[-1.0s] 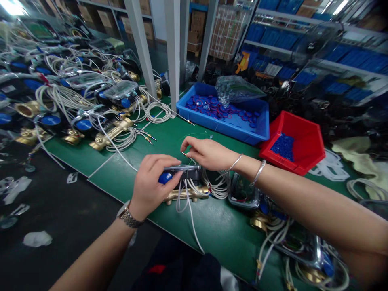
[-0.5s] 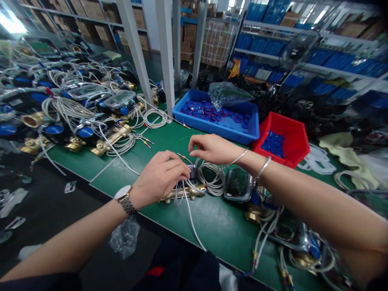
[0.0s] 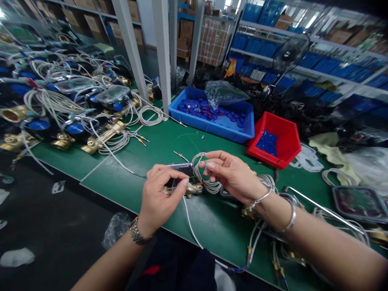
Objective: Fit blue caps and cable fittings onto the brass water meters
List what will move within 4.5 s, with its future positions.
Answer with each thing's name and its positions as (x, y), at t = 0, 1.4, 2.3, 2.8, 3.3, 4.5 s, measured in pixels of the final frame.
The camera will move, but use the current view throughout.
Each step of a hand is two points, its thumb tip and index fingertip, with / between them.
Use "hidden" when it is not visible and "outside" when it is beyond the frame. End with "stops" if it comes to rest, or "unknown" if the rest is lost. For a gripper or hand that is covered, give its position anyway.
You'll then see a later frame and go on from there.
small seal with thin green wire: (204, 165) (201, 173) (200, 172) (200, 173) (199, 176) (196, 177)
left hand: (185, 179)/(186, 180) (189, 183)/(188, 187) (189, 180)/(188, 183) (190, 180)/(191, 181) (193, 176)/(193, 162) (192, 176)/(197, 175)
right hand: (205, 165)/(203, 157) (203, 171)/(198, 167) (204, 168)/(196, 167) (203, 170)/(196, 167) (203, 169)/(197, 166) (199, 178)/(200, 189)

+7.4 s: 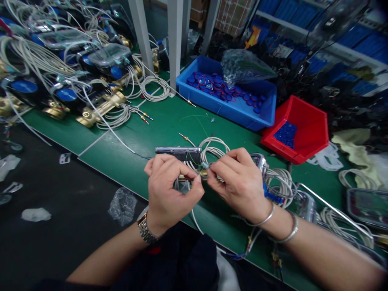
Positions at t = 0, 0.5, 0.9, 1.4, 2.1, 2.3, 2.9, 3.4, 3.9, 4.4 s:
brass water meter with blue cap and cables: (181, 161) (181, 161) (181, 161) (181, 161) (181, 161) (181, 161) (181, 161) (181, 161) (184, 163) (178, 170)
small seal with thin green wire: (205, 166) (203, 167) (199, 168) (198, 153) (187, 147) (193, 150) (189, 146) hidden hidden hidden
small seal with thin green wire: (212, 120) (212, 120) (212, 120) hidden hidden hidden hidden hidden hidden (166, 128)
left hand: (195, 175)/(192, 182) (199, 170)/(195, 167) (195, 176)/(204, 169) (191, 155)/(198, 148) (185, 153)/(190, 150) (185, 150)/(190, 146) (184, 151)/(190, 149) (185, 150)/(187, 151) (183, 154)/(185, 139) (161, 141)/(162, 126)
right hand: (209, 169)/(215, 178) (207, 172)/(211, 175) (207, 180)/(201, 173) (205, 150)/(200, 158) (190, 149)/(190, 151) (197, 142)/(194, 150) (189, 148)/(190, 149) (189, 150)/(189, 153) unknown

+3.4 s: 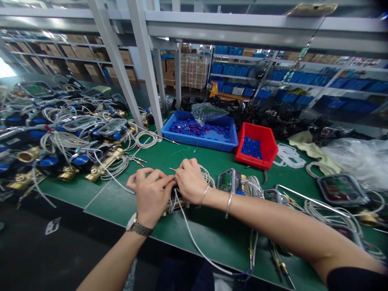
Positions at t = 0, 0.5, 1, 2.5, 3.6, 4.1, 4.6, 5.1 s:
small seal with thin green wire: hidden hidden (159, 167) (165, 175) (158, 175) (185, 167) (186, 172) (186, 174)
left hand: (173, 179)/(175, 179) (172, 183)/(172, 171) (154, 176)/(154, 166) (165, 194)/(156, 180) (159, 189)/(159, 190) (164, 195)/(164, 195) (169, 195)/(170, 193) (169, 193)/(170, 194)

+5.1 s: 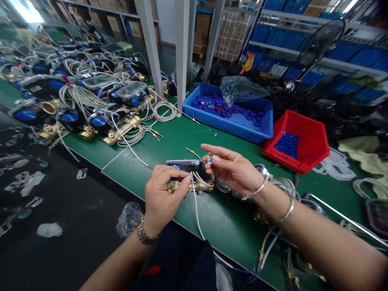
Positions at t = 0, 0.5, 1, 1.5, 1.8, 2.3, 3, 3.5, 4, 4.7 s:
small seal with thin green wire: (209, 160) (200, 167) (199, 170) (199, 169) (199, 169) (197, 173) (198, 170) (198, 170) (196, 172) (193, 174)
left hand: (187, 177)/(188, 178) (190, 176)/(189, 178) (191, 178)/(190, 181) (192, 177)/(191, 179) (190, 174)/(189, 166) (194, 174)/(195, 171) (191, 175)/(188, 169) (190, 179)/(188, 182) (190, 180)/(188, 184) (188, 178)/(187, 165)
right hand: (211, 158)/(204, 149) (204, 170)/(196, 162) (201, 176)/(196, 165) (200, 175)/(197, 164) (202, 170)/(195, 164) (198, 174)/(199, 170) (199, 171)/(206, 178) (199, 173)/(206, 178) (199, 175)/(204, 181) (200, 178)/(196, 180)

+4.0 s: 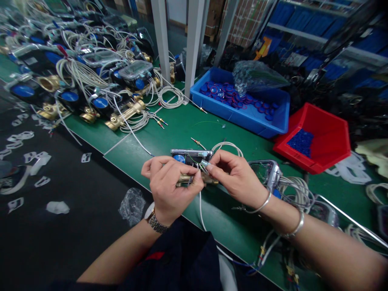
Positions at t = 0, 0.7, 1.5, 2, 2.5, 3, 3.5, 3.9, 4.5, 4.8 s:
small seal with thin green wire: (204, 163) (201, 165) (192, 160) (187, 150) (186, 146) (188, 149) (186, 150) (187, 152) hidden hidden
small seal with thin green wire: (224, 126) (224, 126) hidden hidden hidden hidden hidden hidden hidden (215, 123)
left hand: (197, 171)/(195, 176) (195, 169)/(195, 155) (184, 163)/(193, 157) (184, 156)/(190, 151) (185, 151)/(189, 147) (185, 152)/(188, 149) (182, 153)/(187, 151) (183, 152)/(186, 152) (185, 160)/(189, 142) (182, 161)/(183, 144)
right hand: (207, 167)/(213, 173) (208, 170)/(204, 172) (195, 157)/(194, 162) (190, 152)/(191, 154) (189, 148)/(189, 148) (191, 146)/(193, 150) (187, 150)/(190, 151) (189, 150)/(190, 151) (198, 130)/(198, 128) (211, 126)/(213, 120)

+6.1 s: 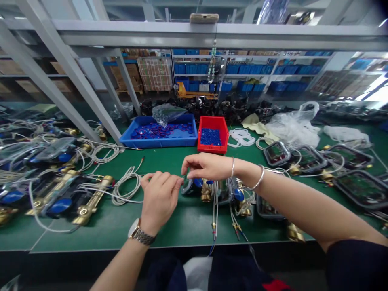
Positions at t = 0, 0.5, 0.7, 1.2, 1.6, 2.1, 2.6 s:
brass water meter with blue cap and cables: (196, 186) (202, 179) (194, 179) (174, 207) stops
small seal with thin green wire: (184, 175) (227, 159) (233, 157) (201, 161) (177, 181) (175, 182) (173, 182)
left hand: (179, 181)/(179, 185) (206, 177)/(196, 160) (196, 178)/(189, 160) (172, 196)/(176, 187) (177, 207)/(168, 190) stops
right hand: (190, 175)/(186, 173) (228, 155)/(228, 160) (235, 152)/(234, 158) (202, 161)/(203, 162) (177, 181)/(177, 183) stops

